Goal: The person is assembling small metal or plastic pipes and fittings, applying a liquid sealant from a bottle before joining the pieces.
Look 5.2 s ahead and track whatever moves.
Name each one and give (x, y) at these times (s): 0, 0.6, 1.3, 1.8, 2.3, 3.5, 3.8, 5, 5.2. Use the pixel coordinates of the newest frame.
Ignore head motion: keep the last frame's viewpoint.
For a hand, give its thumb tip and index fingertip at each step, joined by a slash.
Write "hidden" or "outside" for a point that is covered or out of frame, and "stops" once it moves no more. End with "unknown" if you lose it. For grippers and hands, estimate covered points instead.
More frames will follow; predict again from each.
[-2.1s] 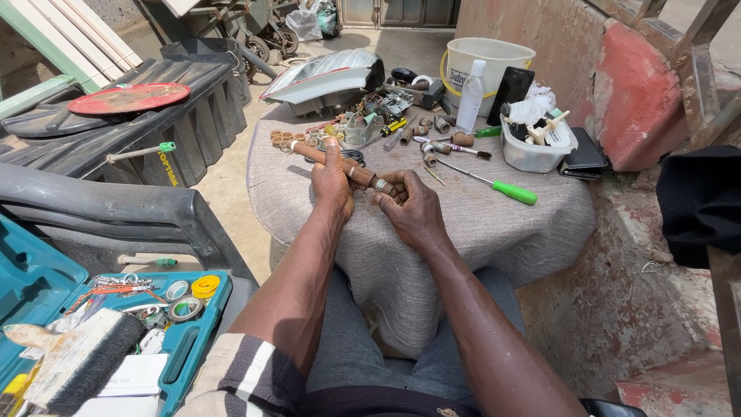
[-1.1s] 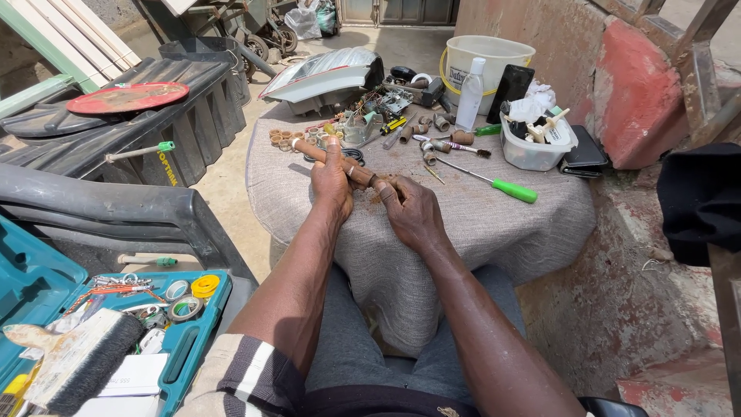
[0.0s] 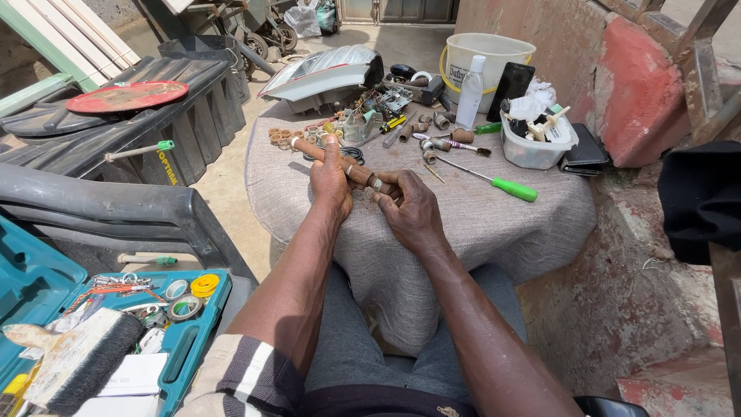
rusty threaded metal pipe: (331, 160) (330, 160) (332, 160) (332, 160) (332, 160) (335, 158) (350, 135) (351, 167) (375, 180)
left hand: (328, 135)/(335, 153) (329, 134)/(337, 153) (332, 134)/(339, 152) (333, 134)/(340, 153) (330, 136)/(337, 153) (331, 131)/(351, 154) (356, 107)/(374, 138) (366, 133)/(372, 181) (401, 168)/(380, 214)
right hand: (375, 194)/(380, 176) (378, 185)/(387, 169) (382, 175)/(384, 197) (384, 175)/(387, 193) (372, 185)/(387, 180) (369, 198)/(382, 178) (389, 178)/(387, 202) (376, 210)/(389, 234) (339, 272)/(381, 284)

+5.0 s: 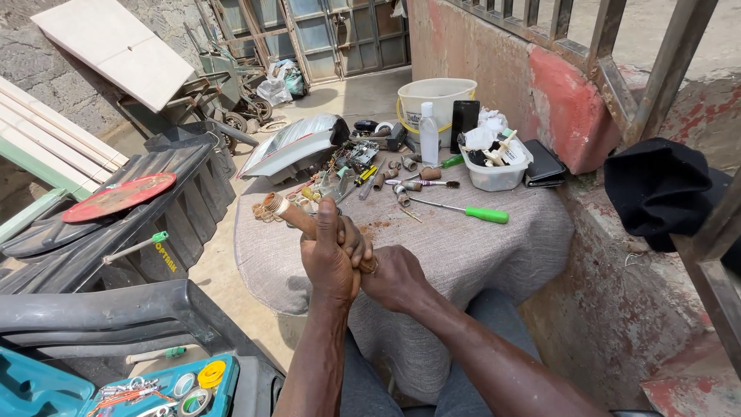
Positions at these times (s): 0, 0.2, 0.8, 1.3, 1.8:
rusty threaded metal pipe: (321, 232) (340, 242) (345, 258) (342, 261) (341, 267)
left hand: (325, 201)/(340, 241) (355, 231)/(348, 273) (368, 266)/(352, 290) (357, 249)/(350, 293) (350, 256)/(349, 301)
right hand: (354, 264)/(371, 284) (327, 333)/(369, 336) (331, 353)/(364, 356) (333, 361)/(368, 360) (328, 366)/(362, 375)

